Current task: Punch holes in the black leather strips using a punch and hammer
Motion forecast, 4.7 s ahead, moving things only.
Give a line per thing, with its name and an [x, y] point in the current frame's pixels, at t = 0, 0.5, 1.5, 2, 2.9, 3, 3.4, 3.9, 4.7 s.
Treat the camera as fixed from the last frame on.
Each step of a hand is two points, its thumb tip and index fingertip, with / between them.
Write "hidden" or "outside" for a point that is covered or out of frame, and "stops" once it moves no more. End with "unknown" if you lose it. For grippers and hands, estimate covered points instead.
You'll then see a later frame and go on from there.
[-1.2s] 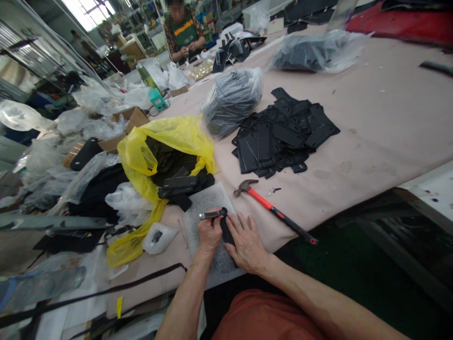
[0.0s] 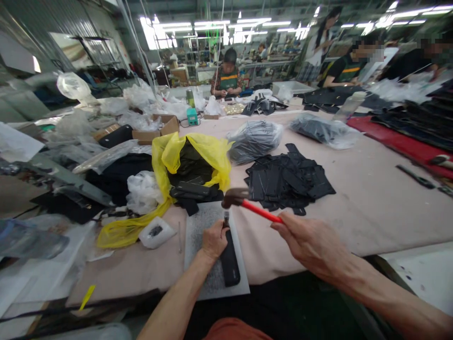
claw hammer with red and black handle: [273, 218] [304, 202] [269, 232] stops
metal hole punch: [226, 218] [226, 218] [212, 208] [204, 216] [210, 218] [213, 219] [216, 222] [217, 223] [219, 226]
black leather strip: [229, 259] [229, 259] [229, 259] [229, 259] [228, 218] [228, 216] stops
left hand: [225, 226]/[227, 223] [225, 226]/[227, 223] [221, 216]/[222, 215] [215, 220]/[216, 218] [220, 225]/[222, 222] [222, 226]/[224, 223] [226, 228]/[228, 224] stops
right hand: [275, 226]/[285, 234] [291, 217]/[291, 224] [230, 258]/[230, 233] [222, 256]/[234, 228] [234, 241]/[236, 223] stops

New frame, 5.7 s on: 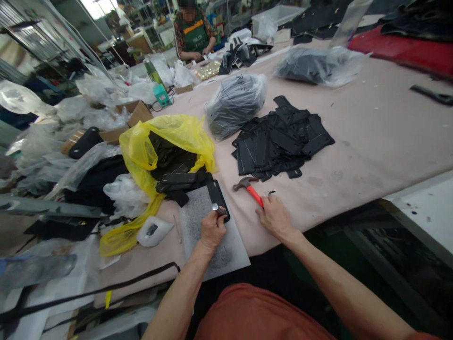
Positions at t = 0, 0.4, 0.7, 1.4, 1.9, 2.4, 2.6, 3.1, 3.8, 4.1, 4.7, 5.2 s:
claw hammer with red and black handle: [261, 203] [269, 216] [294, 176] [293, 174] [264, 202] [265, 210] stops
metal hole punch: [217, 210] [221, 211] [222, 209] [222, 207] [219, 208] [211, 204] [195, 202] [197, 207] [204, 206] [202, 207] [197, 208] [190, 217]
black leather strip: [217, 199] [217, 199] [217, 199] [217, 199] [217, 199] [217, 199] [217, 199] [217, 199] [217, 199] [217, 199] [217, 200] [238, 168]
left hand: [222, 216]/[225, 210] [221, 217]/[224, 214] [222, 217]/[224, 213] [222, 216]/[224, 214] [221, 216]/[224, 214] [217, 210]/[219, 208] [207, 208]/[210, 206] [207, 212]/[210, 209] [209, 214]/[211, 209] [208, 214]/[211, 210] [206, 214]/[209, 211] [197, 221]/[200, 217]
right hand: [259, 207]/[260, 199] [259, 207]/[262, 216] [282, 194]/[280, 202] [266, 204]/[271, 211] [263, 205]/[263, 207] [229, 222]/[224, 209] [229, 221]/[224, 209] [222, 221]/[221, 212] [237, 239]/[232, 233] [292, 251]/[290, 253] [221, 210]/[224, 198] [244, 174]/[244, 167]

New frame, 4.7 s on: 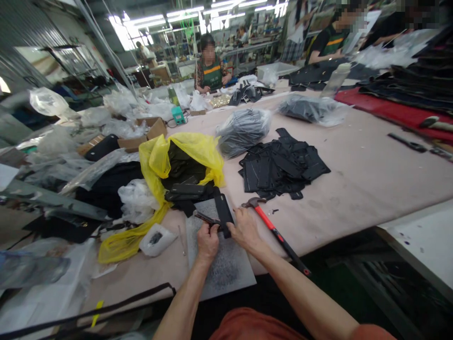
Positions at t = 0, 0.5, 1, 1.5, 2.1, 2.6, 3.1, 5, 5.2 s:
claw hammer with red and black handle: [271, 228] [271, 228] [271, 228] [271, 228] [271, 228] [271, 228] [271, 228] [306, 146] [345, 139]
metal hole punch: [207, 219] [199, 228] [205, 230] [205, 229] [200, 225] [199, 222] [213, 211] [225, 209] [227, 209]
black leather strip: [224, 213] [245, 185] [251, 176] [251, 176] [251, 176] [251, 176] [251, 176] hidden hidden
black leather strip: hidden hidden [182, 192] [190, 196] [228, 242] [228, 238] [231, 241] stops
left hand: [215, 225]/[217, 223] [206, 232]/[209, 228] [207, 234]/[209, 227] [207, 233]/[209, 228] [207, 230]/[208, 226] [208, 225]/[209, 222] [222, 214]/[225, 213] [225, 217]/[227, 214] [226, 217]/[228, 214]
right hand: [230, 222]/[233, 211] [253, 190]/[253, 184] [193, 196]/[196, 190] [200, 190]/[199, 189] [227, 223]/[217, 217] [231, 244]/[229, 224] [233, 244]/[234, 221] [298, 168]/[293, 175] [277, 189]/[277, 196]

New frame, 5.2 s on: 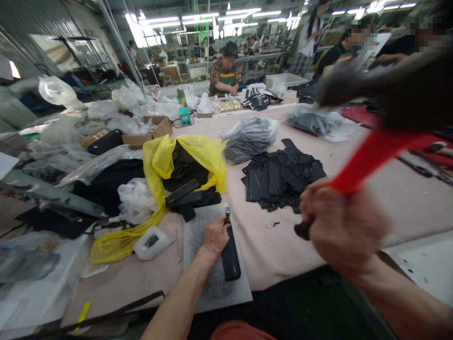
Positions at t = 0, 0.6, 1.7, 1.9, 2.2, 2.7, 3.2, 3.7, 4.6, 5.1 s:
claw hammer with red and black handle: [365, 161] [309, 177] [277, 231] [277, 231] [277, 231] [277, 231] [277, 231] [274, 227] [279, 232] [279, 232]
metal hole punch: [228, 216] [226, 215] [209, 206] [216, 220] [212, 221] stops
black leather strip: [230, 254] [230, 254] [230, 254] [230, 254] [230, 254] [230, 254] [230, 254] [230, 254] [230, 254] [223, 221]
left hand: [226, 224]/[228, 221] [226, 224]/[229, 222] [218, 215]/[221, 216] [220, 225]/[223, 223] stops
right hand: [288, 206]/[286, 212] [287, 207]/[288, 215] [229, 255]/[229, 234] [230, 249]/[230, 231] [232, 228]/[228, 222] [230, 227]/[226, 225] [230, 227]/[228, 229] [276, 237]/[276, 235] [249, 286]/[247, 261] [228, 244]/[230, 222]

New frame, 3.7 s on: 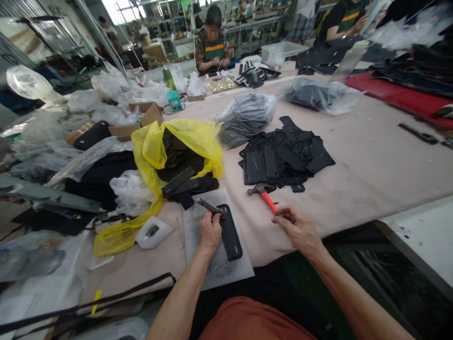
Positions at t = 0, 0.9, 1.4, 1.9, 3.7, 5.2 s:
claw hammer with red and black handle: [273, 208] [278, 213] [278, 213] [278, 213] [274, 199] [267, 217]
metal hole punch: [210, 207] [209, 207] [208, 209] [208, 215] [225, 215] [220, 215]
black leather strip: [229, 232] [229, 232] [221, 206] stops
left hand: [218, 213]/[220, 211] [219, 213]/[221, 211] [217, 214]/[220, 211] [220, 218]/[223, 215] [224, 223]/[226, 220] [222, 220]/[226, 216]
right hand: [274, 218]/[274, 216] [249, 265]/[247, 242] [227, 228]/[228, 207] [229, 227]/[230, 208] [286, 210]/[287, 215] [234, 225]/[229, 216]

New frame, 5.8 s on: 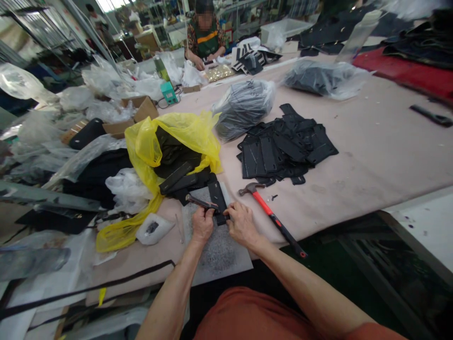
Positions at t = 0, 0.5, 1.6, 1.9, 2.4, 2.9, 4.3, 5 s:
metal hole punch: [201, 203] [198, 203] [189, 207] [190, 207] [184, 214] [185, 211] hidden [215, 209]
black leather strip: [218, 202] [218, 202] [223, 194] [257, 162] [283, 144] stops
black leather strip: hidden hidden hidden hidden [170, 180] [165, 183] [228, 231] [232, 243]
left hand: [211, 208]/[215, 206] [208, 208]/[211, 206] [198, 209]/[200, 210] [199, 209]/[201, 210] [192, 216]/[196, 215] [192, 216]/[195, 214] unknown
right hand: [230, 221]/[225, 215] [230, 216]/[228, 212] [225, 209]/[229, 199] [255, 174]/[259, 170] [203, 187]/[202, 187] [177, 180]/[170, 173] [231, 243]/[230, 218] [238, 243]/[236, 221]

